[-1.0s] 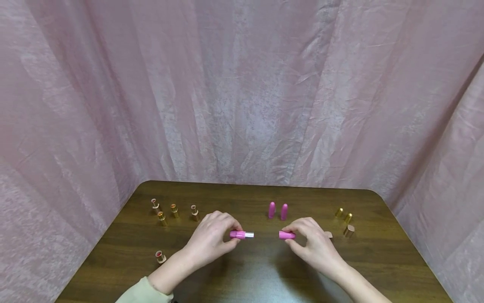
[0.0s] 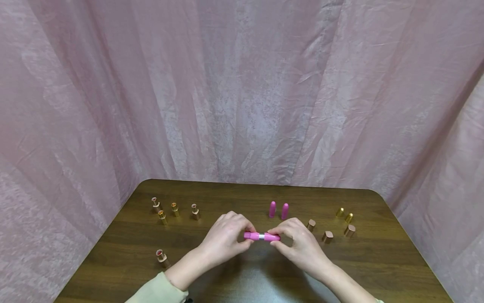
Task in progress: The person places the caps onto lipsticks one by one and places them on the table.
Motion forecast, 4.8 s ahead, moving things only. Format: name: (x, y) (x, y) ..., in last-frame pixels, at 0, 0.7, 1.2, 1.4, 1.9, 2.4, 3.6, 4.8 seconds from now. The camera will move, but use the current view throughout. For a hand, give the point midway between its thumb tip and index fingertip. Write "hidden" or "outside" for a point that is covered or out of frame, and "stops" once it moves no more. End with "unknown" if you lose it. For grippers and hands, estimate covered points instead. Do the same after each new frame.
pink lipstick base: (253, 236) (255, 239) (256, 239) (259, 230) (261, 211) stops
pink lipstick cap: (272, 237) (269, 240) (269, 239) (271, 231) (261, 204) stops
rose-gold square lipstick cap: (350, 230) (350, 230) (350, 230) (350, 230) (350, 230) (350, 230) (352, 229) (315, 227)
left hand: (250, 237) (255, 240) (259, 240) (262, 232) (259, 210) (259, 209) (337, 248) (245, 220)
right hand: (267, 239) (264, 241) (264, 240) (272, 234) (298, 241) (302, 255) (347, 227) (312, 227)

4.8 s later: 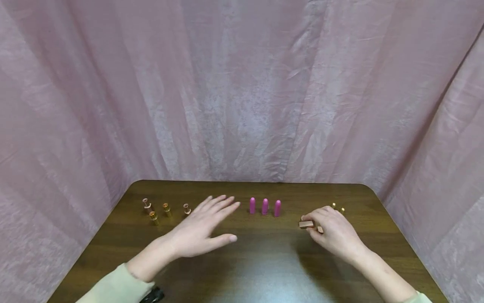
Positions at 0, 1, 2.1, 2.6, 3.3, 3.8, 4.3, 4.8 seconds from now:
rose-gold square lipstick cap: (306, 224) (272, 247) (277, 243) (275, 241) (268, 242) (264, 243) (261, 244) (260, 246)
rose-gold lipstick base: hidden (155, 259) (190, 243) (215, 239) (236, 241) (242, 243) (245, 244) (246, 246)
left hand: (236, 219) (161, 259) (188, 244) (213, 242) (233, 243) (240, 245) (245, 246) (245, 247)
right hand: (303, 224) (269, 248) (273, 244) (271, 242) (264, 243) (260, 246) stops

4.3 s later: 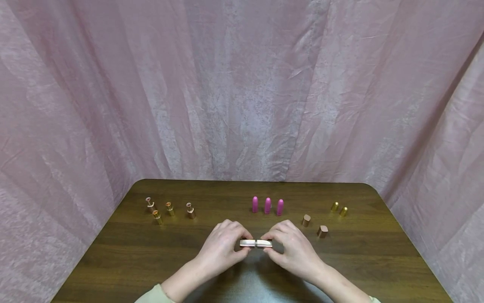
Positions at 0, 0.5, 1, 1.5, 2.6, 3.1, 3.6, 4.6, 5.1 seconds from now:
rose-gold square lipstick cap: (264, 243) (263, 245) (261, 245) (248, 233) (241, 201) stops
rose-gold lipstick base: (248, 243) (249, 245) (249, 246) (237, 237) (240, 209) stops
left hand: (247, 245) (248, 246) (250, 248) (240, 237) (239, 207) (241, 207) (238, 204) (250, 242) (277, 257)
right hand: (261, 245) (260, 246) (257, 246) (262, 242) (268, 243) (271, 244) (273, 244) (306, 228) (316, 224)

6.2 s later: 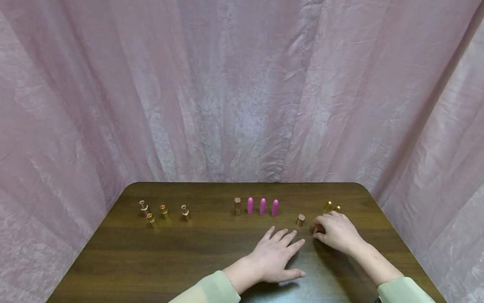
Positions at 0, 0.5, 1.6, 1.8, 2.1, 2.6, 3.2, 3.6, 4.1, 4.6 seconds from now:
rose-gold square lipstick cap: (317, 229) (317, 229) (270, 241) (259, 243) (253, 245) (259, 245) (263, 242) (267, 240) (272, 236) (275, 233)
rose-gold lipstick base: (185, 213) (185, 213) (185, 213) (185, 213) (185, 213) (185, 212) (187, 214) (190, 217) (201, 223) (221, 233)
left hand: (302, 255) (294, 254) (184, 219) (178, 216) (182, 214) (184, 213) (185, 216) (188, 219) (197, 226) (219, 234)
right hand: (311, 232) (313, 232) (268, 240) (258, 243) (252, 246) (257, 246) (261, 243) (265, 241) (269, 236) (272, 235)

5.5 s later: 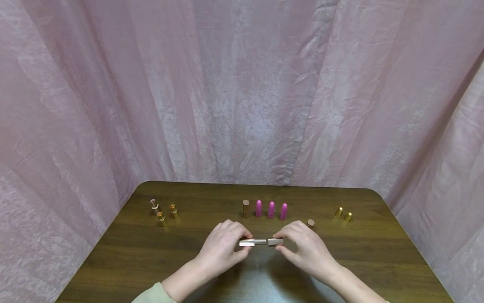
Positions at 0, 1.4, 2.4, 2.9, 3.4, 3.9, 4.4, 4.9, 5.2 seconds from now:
rose-gold square lipstick cap: (275, 242) (268, 246) (254, 241) (230, 216) (227, 208) stops
rose-gold lipstick base: (250, 242) (253, 246) (241, 244) (225, 222) (226, 215) stops
left hand: (248, 242) (256, 247) (246, 244) (225, 222) (225, 213) (224, 210) (232, 238) (259, 242) (275, 240)
right hand: (273, 243) (267, 246) (263, 245) (271, 245) (274, 248) (280, 249) (294, 240) (309, 233) (312, 228)

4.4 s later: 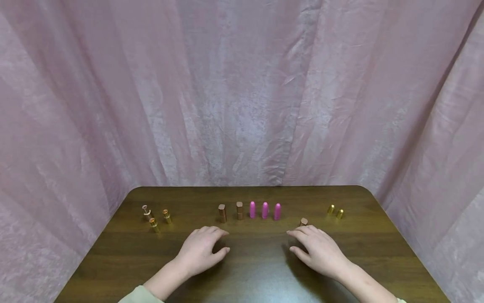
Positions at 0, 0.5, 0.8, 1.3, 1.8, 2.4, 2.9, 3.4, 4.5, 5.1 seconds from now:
rose-gold square lipstick cap: (303, 222) (303, 222) (303, 222) (303, 223) (302, 224) (304, 228) (294, 232) (277, 238) (271, 247) (272, 249)
left hand: (226, 240) (253, 243) (269, 240) (287, 237) (286, 238) (272, 243) (238, 239) (189, 227) (146, 215) (146, 214)
right hand: (287, 239) (302, 232) (305, 227) (299, 222) (300, 225) (302, 231) (290, 232) (274, 237) (268, 248) (269, 249)

